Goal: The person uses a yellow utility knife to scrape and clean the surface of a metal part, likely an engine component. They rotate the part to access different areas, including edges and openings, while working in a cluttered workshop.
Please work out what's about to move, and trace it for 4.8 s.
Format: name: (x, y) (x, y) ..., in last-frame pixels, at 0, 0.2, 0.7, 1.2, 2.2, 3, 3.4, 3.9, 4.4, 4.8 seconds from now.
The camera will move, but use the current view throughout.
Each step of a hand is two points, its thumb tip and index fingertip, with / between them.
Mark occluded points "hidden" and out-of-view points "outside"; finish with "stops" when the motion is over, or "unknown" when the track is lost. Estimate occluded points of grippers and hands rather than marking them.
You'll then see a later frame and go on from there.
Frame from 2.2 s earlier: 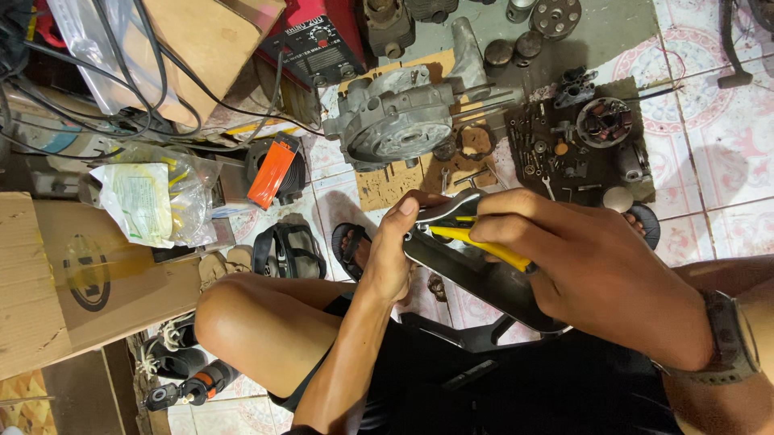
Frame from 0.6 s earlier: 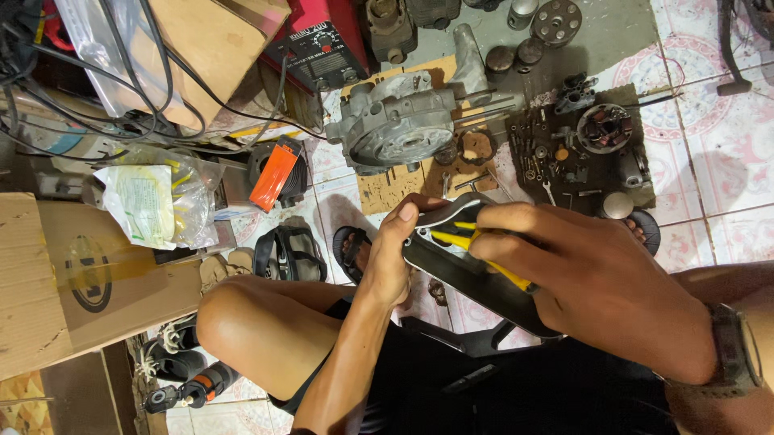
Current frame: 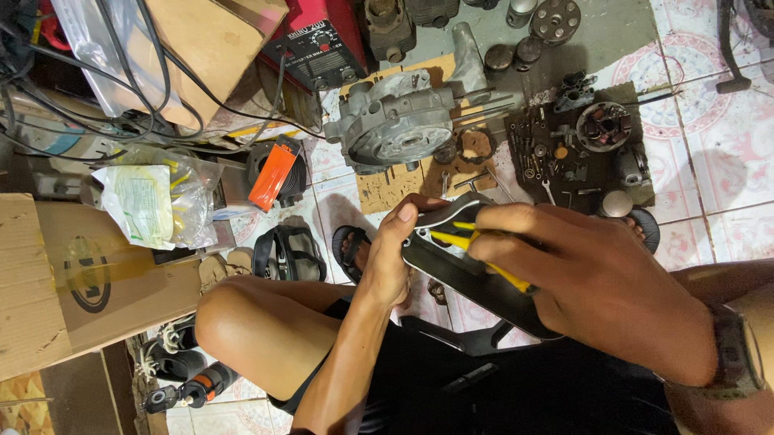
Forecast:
yellow and grey utility knife: (486, 257) (500, 260) (542, 268) (498, 271) (500, 253) (485, 275) (479, 275) (477, 273) (566, 264) (606, 222)
grey metal engine housing: (486, 268) (485, 272) (491, 280) (476, 279) (468, 249) (470, 236) (472, 234) (479, 229) (487, 229) (475, 214)
left hand: (410, 214)/(442, 211) (406, 215)/(443, 212) (401, 211)/(447, 213) (393, 210)/(446, 211) (367, 198)/(428, 206) (361, 210)/(407, 194) (359, 217)/(405, 194) (363, 222)/(407, 196) (360, 231)/(403, 201) (348, 225)/(380, 195)
right hand: (555, 264)/(480, 259) (555, 280)/(491, 253) (536, 291)/(527, 253) (504, 304)/(488, 260) (493, 284)/(495, 252) (490, 300)/(483, 274) (485, 284)/(483, 273) (479, 293)/(480, 273) (550, 282)/(562, 252) (592, 240)/(605, 204)

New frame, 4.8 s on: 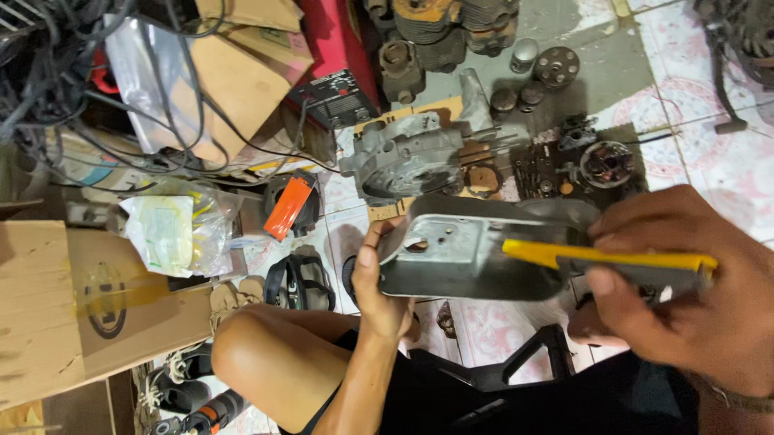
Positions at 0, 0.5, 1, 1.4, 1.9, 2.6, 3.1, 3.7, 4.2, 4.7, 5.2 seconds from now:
yellow and grey utility knife: (607, 262) (602, 233) (591, 210) (578, 214) (575, 220) (527, 254) (528, 247) (564, 232) (562, 264) (544, 280) (532, 281)
grey metal engine housing: (486, 251) (488, 245) (484, 245) (468, 243) (457, 235) (390, 233) (400, 234) (364, 222) stops
left hand: (367, 259)/(396, 231) (362, 257)/(400, 229) (360, 270)/(393, 223) (342, 285)/(381, 226) (393, 302)/(382, 230) (377, 267)/(386, 228) (362, 283)/(373, 202) (337, 275)/(345, 209) (344, 286)/(319, 203) (360, 279)/(346, 205) (365, 272)/(377, 217)
right hand: (595, 279)/(605, 245) (589, 255)/(607, 212) (601, 227)/(599, 196) (584, 230)/(583, 201) (577, 240)/(581, 208) (541, 273)/(541, 238) (551, 256)/(543, 228) (539, 242)/(519, 235) (497, 304)/(489, 276) (486, 316)/(468, 292) (485, 319)/(466, 289)

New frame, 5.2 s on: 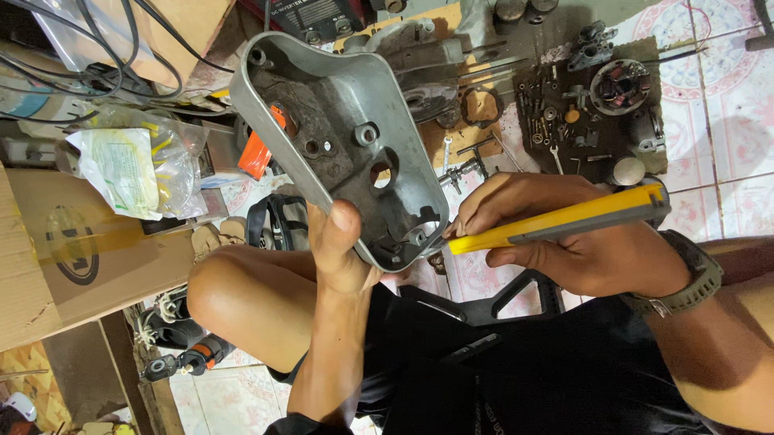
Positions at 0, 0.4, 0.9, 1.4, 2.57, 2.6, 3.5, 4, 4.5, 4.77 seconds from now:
yellow and grey utility knife: (558, 221) (555, 221) (548, 228) (540, 251) (533, 266) (528, 269) (537, 263) (531, 268) (524, 276) (532, 277)
grey metal engine housing: (341, 151) (342, 150) (351, 151) (357, 146) (354, 143) stops
left hand: (346, 214)/(360, 144) (359, 219)/(366, 146) (373, 218)/(361, 151) (389, 213)/(366, 146) (406, 203)/(370, 145) (407, 203)/(370, 145) (370, 181)/(353, 139) (371, 176)/(346, 135) (374, 176)/(326, 127) (385, 175)/(311, 123)
right hand: (494, 267)/(472, 233) (497, 267)/(473, 237) (492, 274)/(466, 248) (486, 281)/(461, 256) (479, 291)/(457, 264) (479, 290)/(454, 265) (477, 284)/(459, 260) (478, 288)/(453, 261) (489, 293)/(448, 262) (479, 282)/(450, 263)

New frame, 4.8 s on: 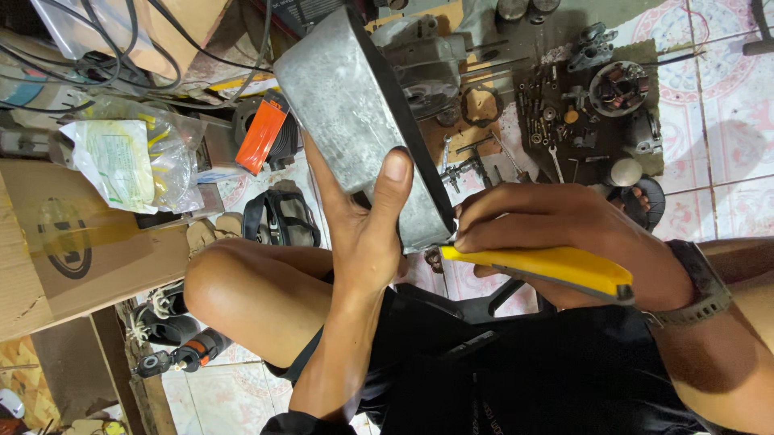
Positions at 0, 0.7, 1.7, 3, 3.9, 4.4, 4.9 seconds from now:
yellow and grey utility knife: (541, 268) (537, 279) (550, 263) (551, 256) (602, 233) (568, 297) (565, 303)
grey metal engine housing: (363, 127) (358, 133) (322, 147) (315, 153) (315, 169) (302, 186) (307, 184)
left hand: (394, 163)/(318, 110) (402, 164)/(331, 113) (346, 171)/(250, 167) (344, 177)/(265, 173) (332, 195)/(314, 140) (318, 210)/(309, 150) (323, 201)/(310, 153)
right hand: (486, 273)/(457, 254) (494, 275)/(456, 259) (468, 266)/(465, 241) (474, 258)/(463, 240) (503, 253)/(493, 222) (464, 287)/(493, 255) (456, 280)/(491, 252)

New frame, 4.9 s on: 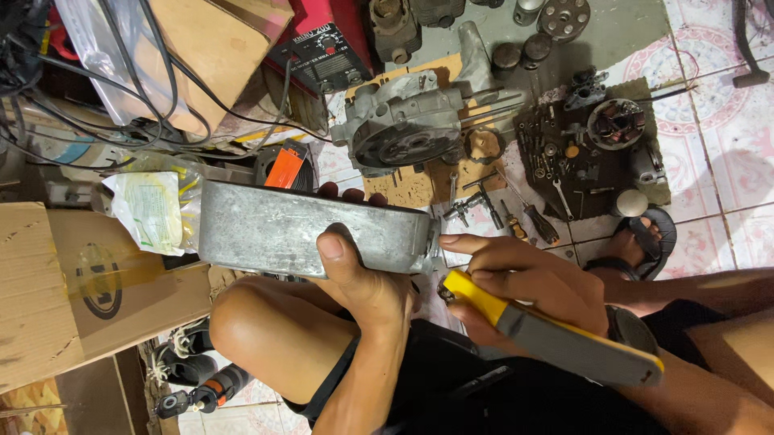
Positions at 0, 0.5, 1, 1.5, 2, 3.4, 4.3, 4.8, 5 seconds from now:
yellow and grey utility knife: (550, 335) (531, 292) (569, 289) (750, 228) outside (710, 313) (722, 335) (731, 342) (739, 338)
grey metal engine housing: (319, 232) (349, 218) (411, 213) (497, 269) (540, 316) (545, 337) (542, 345) stops
left hand: (333, 248)/(322, 204) (328, 239)/(293, 196) (370, 233)/(384, 186) (409, 299)/(461, 175) (551, 349)/(482, 190) (553, 387)/(474, 205) (554, 397)/(476, 212) (556, 395)/(481, 218) (555, 394)/(484, 216)
right hand: (453, 316)/(481, 290) (458, 279)/(473, 246) (488, 246)/(511, 238) (600, 213)/(645, 180) (769, 214)/(718, 160) (627, 298)/(602, 248) (633, 323)/(585, 264) (621, 320)/(579, 267) (619, 312)/(585, 270)

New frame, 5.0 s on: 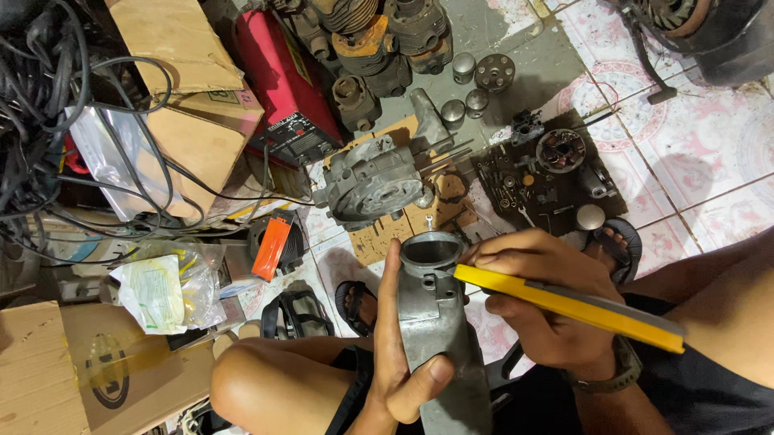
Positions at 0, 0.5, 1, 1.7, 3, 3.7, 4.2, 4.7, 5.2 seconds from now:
yellow and grey utility knife: (566, 304) (567, 303) (563, 309) (569, 313) (598, 298) (578, 331) (578, 328) (575, 326) (568, 319)
grey metal engine housing: (440, 337) (442, 338) (440, 339) (439, 342) (438, 345) (431, 331) (430, 330) (428, 325) (427, 315)
left hand: (441, 367)/(396, 248) (441, 369)/(398, 247) (438, 372)/(396, 247) (438, 376)/(398, 251) (447, 389)/(392, 267) (449, 383)/(395, 274) (449, 381)/(399, 267) (454, 376)/(406, 264) (454, 370)/(410, 262)
right hand: (484, 300)/(468, 275) (494, 301)/(470, 269) (491, 303)/(466, 272) (483, 305)/(472, 283) (537, 312)/(501, 282) (495, 338)/(484, 300) (493, 328)/(484, 293) (490, 324)/(485, 294) (485, 324)/(477, 294)

